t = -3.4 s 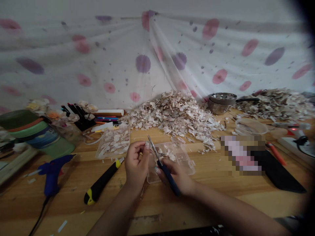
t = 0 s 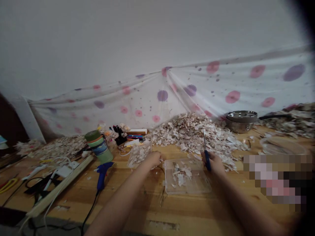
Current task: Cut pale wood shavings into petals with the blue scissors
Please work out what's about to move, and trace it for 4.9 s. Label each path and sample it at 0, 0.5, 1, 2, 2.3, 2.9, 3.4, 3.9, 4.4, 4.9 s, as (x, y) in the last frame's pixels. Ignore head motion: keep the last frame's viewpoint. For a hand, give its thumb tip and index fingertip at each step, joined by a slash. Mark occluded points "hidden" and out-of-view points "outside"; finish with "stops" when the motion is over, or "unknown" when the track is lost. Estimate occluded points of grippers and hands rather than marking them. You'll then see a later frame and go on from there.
blue-handled scissors: (206, 152) (205, 152) (206, 153) (204, 153) (204, 153) (204, 153) (210, 150) (210, 150) (203, 150) (194, 157)
broad pale wood shaving: hidden hidden hidden hidden hidden hidden hidden (181, 146) (187, 157) (186, 163)
left hand: (164, 158)/(163, 156) (160, 158)/(159, 156) (159, 155)/(158, 154) (159, 152)/(158, 152) (146, 148)/(145, 148) (169, 148)/(171, 148) (182, 145)/(180, 143) (182, 145)/(182, 147) (183, 159)/(183, 163) (183, 162)/(182, 167)

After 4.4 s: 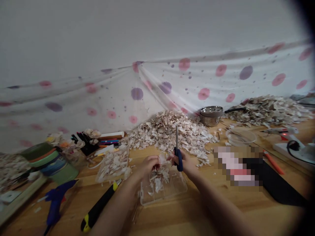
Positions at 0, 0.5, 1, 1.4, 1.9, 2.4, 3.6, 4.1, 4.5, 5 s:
blue-handled scissors: (178, 150) (170, 158) (178, 151) (182, 148) (183, 148) (182, 149) (179, 150) stops
broad pale wood shaving: (162, 159) (161, 166) hidden hidden hidden hidden hidden hidden hidden hidden
left hand: (159, 161)/(160, 167) (158, 166)/(158, 171) (152, 168)/(153, 167) (153, 178)/(156, 177) (149, 178)/(150, 173) (153, 183)/(156, 183) (159, 169)/(161, 165) (160, 173)/(161, 172) (153, 164)/(154, 163) (149, 163)/(150, 164)
right hand: (170, 155)/(173, 155) (165, 167)/(167, 164) (171, 157)/(174, 156) (173, 153)/(178, 153) (175, 154)/(178, 154) (174, 154)/(178, 153) stops

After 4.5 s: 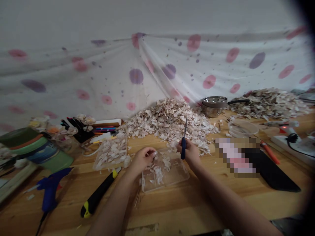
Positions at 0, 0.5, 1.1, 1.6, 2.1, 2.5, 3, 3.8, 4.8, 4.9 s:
blue-handled scissors: (184, 140) (183, 140) (183, 140) (181, 141) (173, 150) (177, 143) (174, 146) stops
left hand: (154, 153)/(156, 153) (150, 152)/(151, 153) (162, 158)/(163, 154) (160, 159)/(163, 155) (162, 158)/(162, 154) (160, 156)/(163, 152) (165, 163)/(165, 157) (164, 160)/(165, 156) (161, 153)/(164, 155) (161, 153)/(164, 156)
right hand: (176, 145)/(180, 145) (175, 145)/(179, 145) (175, 145)/(179, 146) (177, 148)/(179, 147) (175, 154)/(179, 156) (179, 149)/(180, 150) (176, 150)/(177, 151) stops

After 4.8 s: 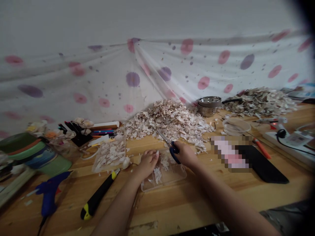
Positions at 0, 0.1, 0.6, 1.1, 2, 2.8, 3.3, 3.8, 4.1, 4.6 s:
blue-handled scissors: (171, 147) (171, 147) (172, 145) (172, 146) (171, 146) (176, 141) (175, 141) (173, 143) (174, 143) (164, 153)
small pale wood shaving: hidden hidden hidden hidden hidden (163, 148) (164, 148) (163, 152) (162, 152) (146, 141)
left hand: (158, 153)/(161, 154) (158, 153)/(162, 155) (155, 150)/(162, 152) (155, 149)/(162, 153) (157, 151)/(164, 154) (149, 148)/(164, 147) (154, 149)/(163, 146) (164, 154)/(167, 157) (162, 153)/(164, 156) (147, 144)/(148, 146)
right hand: (172, 150)/(174, 151) (172, 150)/(174, 151) (173, 151)/(174, 151) (174, 151)/(174, 151) (173, 151)/(173, 151) (168, 149)/(171, 147) (168, 151)/(171, 147) (164, 154)/(169, 149) (165, 151)/(169, 148) (163, 163)/(161, 160)

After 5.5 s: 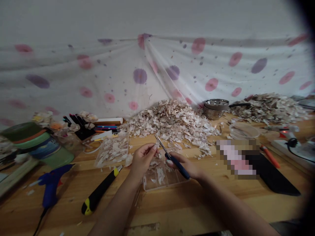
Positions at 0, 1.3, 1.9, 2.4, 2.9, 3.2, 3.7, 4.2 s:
blue-handled scissors: (169, 156) (170, 155) (170, 156) (180, 145) (181, 148) (179, 151) (170, 157) (168, 159)
small pale wood shaving: (157, 146) (157, 146) (157, 146) (166, 152) (169, 154) (169, 157) (153, 144) (158, 148)
left hand: (158, 147)/(158, 147) (157, 147)/(157, 148) (157, 147)/(158, 148) (165, 154)/(165, 155) (169, 155)/(169, 163) (171, 157)/(171, 165) (154, 145)/(157, 149) (160, 149)/(161, 153)
right hand: (167, 163)/(167, 163) (169, 163)/(173, 164) (168, 164)/(172, 164) (171, 156)/(175, 151) (171, 157)/(175, 152) (171, 158)/(174, 153) (167, 166)/(168, 164) (167, 167)/(166, 165)

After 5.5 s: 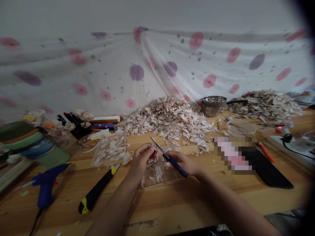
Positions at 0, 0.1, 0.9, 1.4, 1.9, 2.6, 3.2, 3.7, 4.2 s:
blue-handled scissors: (167, 157) (167, 157) (168, 157) (169, 157) (171, 156) (178, 158) (182, 160) (185, 162) (187, 164)
small pale wood shaving: (154, 146) (153, 146) (153, 145) (153, 145) (153, 145) (157, 148) (160, 152) (161, 157) (162, 161)
left hand: (155, 147)/(157, 152) (155, 147)/(157, 152) (154, 149)/(155, 153) (153, 148)/(155, 153) (153, 148)/(155, 154) (158, 152)/(158, 158) (159, 155)/(160, 162) (161, 160)/(161, 166) (162, 163)/(160, 169)
right hand: (165, 166)/(167, 164) (165, 166)/(167, 164) (165, 167)/(170, 165) (168, 167)/(173, 165) (169, 167)/(175, 165) (178, 166)/(182, 167) (184, 168)/(190, 168) (188, 172)/(195, 171) (190, 173)/(196, 172)

